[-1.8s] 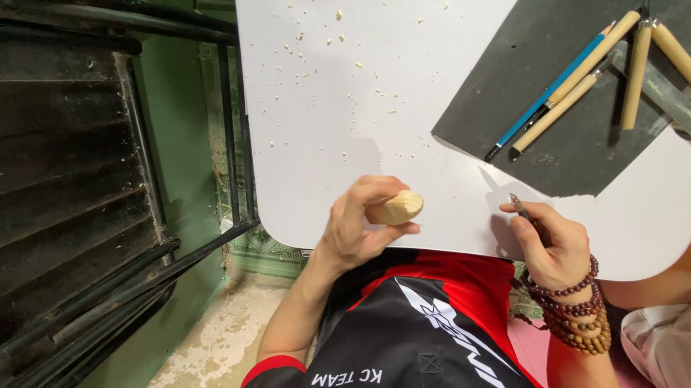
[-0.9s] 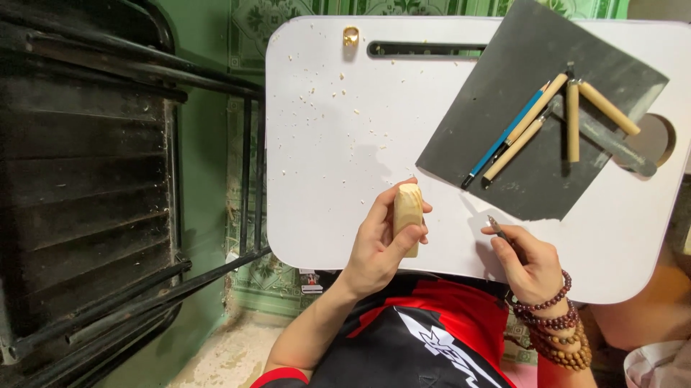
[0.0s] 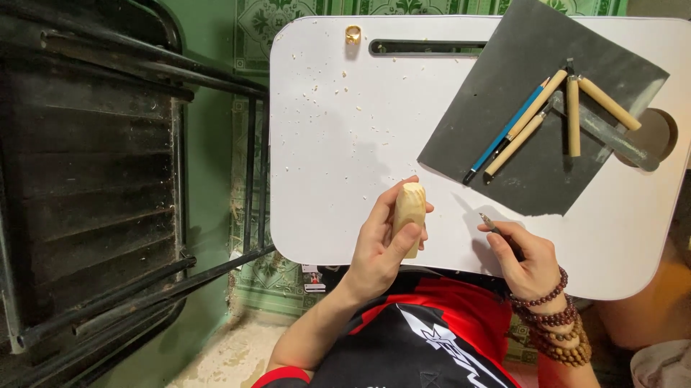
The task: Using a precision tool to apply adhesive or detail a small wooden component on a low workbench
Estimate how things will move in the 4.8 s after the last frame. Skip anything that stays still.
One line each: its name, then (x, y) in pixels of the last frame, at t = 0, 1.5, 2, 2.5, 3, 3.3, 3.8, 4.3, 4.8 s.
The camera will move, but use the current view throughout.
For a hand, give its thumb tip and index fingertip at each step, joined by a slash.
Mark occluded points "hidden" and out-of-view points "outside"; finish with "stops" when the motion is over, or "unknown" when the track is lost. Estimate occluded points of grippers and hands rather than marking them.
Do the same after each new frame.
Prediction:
pale wooden block: (409, 219) (417, 219) (416, 222) (408, 213) (380, 203) (385, 202) stops
dark-handled precision knife: (497, 232) (479, 226) (454, 231) (442, 216) (425, 200) (423, 187) (413, 187) stops
left hand: (416, 226)/(414, 181) (442, 233)/(425, 181) (443, 236)/(429, 185) (429, 221)/(406, 172) (396, 208)/(362, 171) (395, 228)/(387, 198) (426, 250)/(422, 241) (422, 237)/(413, 238) (426, 243)/(412, 239)
right hand: (492, 233)/(482, 229) (478, 232)/(471, 218) (462, 236)/(460, 221) (450, 221)/(447, 216) (431, 205)/(426, 197) (430, 189)/(428, 181) (425, 191)/(415, 182) stops

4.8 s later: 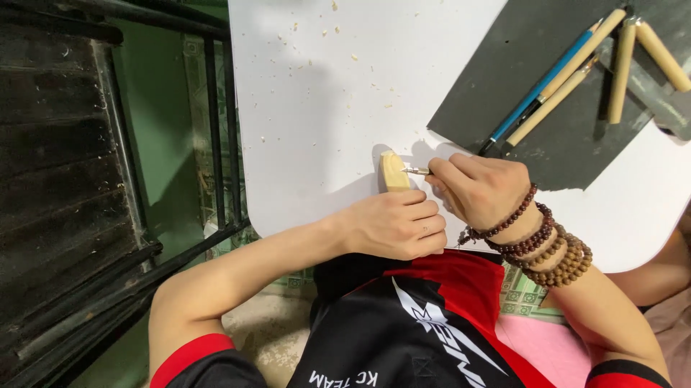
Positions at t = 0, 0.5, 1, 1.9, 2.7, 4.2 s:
dark-handled precision knife: (425, 171) (424, 170) (423, 170) (422, 171) (464, 178) (445, 207)
left hand: (444, 240)/(424, 232) (442, 239)/(428, 225) (442, 232)/(428, 224) (442, 232)/(423, 228) (429, 251)/(421, 236) (394, 205)/(401, 196)
right hand: (439, 175)/(433, 167) (431, 178)/(432, 167) (431, 173)/(430, 168) (426, 177)/(432, 175) (462, 186)/(461, 174) (450, 211)/(438, 198)

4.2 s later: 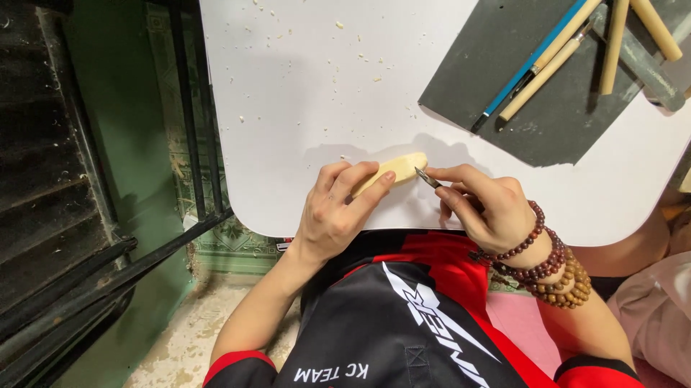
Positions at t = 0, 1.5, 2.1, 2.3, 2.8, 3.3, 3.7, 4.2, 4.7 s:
pale wooden block: (390, 174) (393, 173) (396, 172) (396, 171) (396, 171) (394, 171) (394, 171) (388, 173) (377, 180)
dark-handled precision knife: (436, 184) (432, 190) (429, 190) (427, 189) (423, 183) (427, 188) (429, 190) (445, 187) (452, 172)
left hand: (384, 185)/(391, 174) (395, 174)/(395, 147) (404, 138)/(400, 104) (401, 138)/(399, 103) (402, 135)/(401, 103) (398, 135)/(399, 104) (397, 136)/(398, 106) (397, 189)/(386, 153) (396, 208)/(361, 162)
right hand: (441, 188)/(428, 176) (432, 197)/(424, 179) (430, 198)/(426, 179) (429, 198)/(425, 178) (430, 194)/(424, 176) (433, 195)/(427, 178) (433, 198)/(427, 180) (452, 192)/(444, 177) (454, 180)/(446, 162)

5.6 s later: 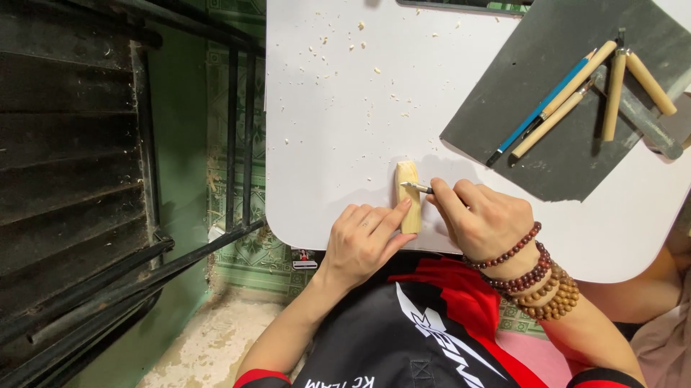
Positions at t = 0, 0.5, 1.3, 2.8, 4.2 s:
dark-handled precision knife: (426, 190) (442, 191) stops
right hand: (437, 190)/(437, 187) (454, 194)/(453, 192) (447, 194)/(448, 193) (450, 199)/(453, 199) (448, 202)/(449, 196)

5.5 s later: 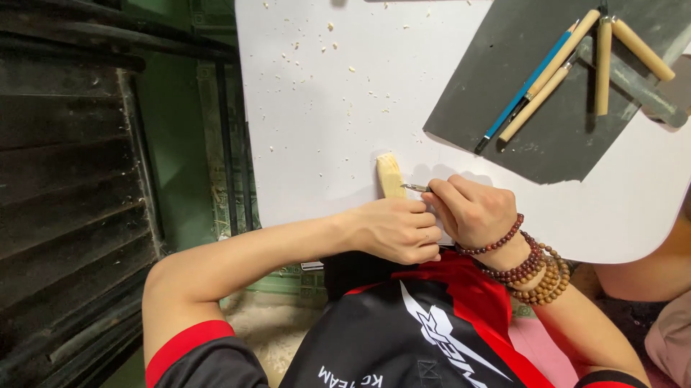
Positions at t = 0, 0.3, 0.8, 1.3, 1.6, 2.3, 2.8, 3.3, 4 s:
dark-handled precision knife: (424, 189) (424, 184) (423, 178) (421, 175) (420, 175) (422, 175) (423, 174) (425, 175) (428, 175)
left hand: (439, 253)/(424, 242) (440, 245)/(425, 236) (437, 232)/(424, 229) stops
right hand: (433, 193)/(435, 188) (433, 187)/(435, 183) (432, 180)/(434, 177) (428, 178)/(431, 175) (426, 178)/(430, 174) (427, 178)/(434, 175) stops

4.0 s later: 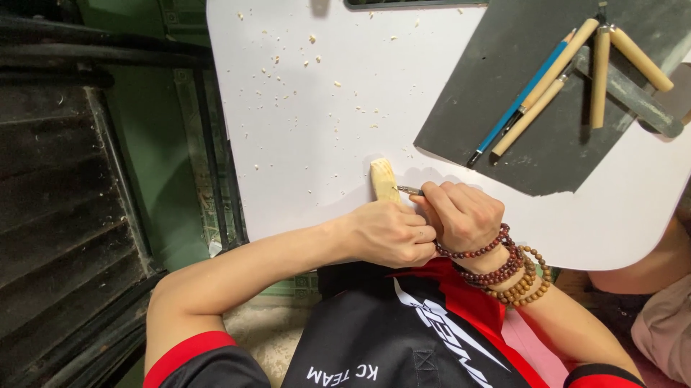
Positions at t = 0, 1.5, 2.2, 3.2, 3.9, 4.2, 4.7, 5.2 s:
pale wooden block: (388, 194) (391, 193) (374, 193) (388, 209) stops
dark-handled precision knife: (418, 192) (426, 192) (441, 201) (421, 217) stops
left hand: (430, 249)/(416, 246) (433, 254)/(412, 252) (399, 227)/(375, 186) (386, 227)/(383, 204) stops
right hand: (421, 197)/(429, 193) (428, 198)/(437, 195) (442, 209)/(442, 201) (424, 227)/(420, 213) stops

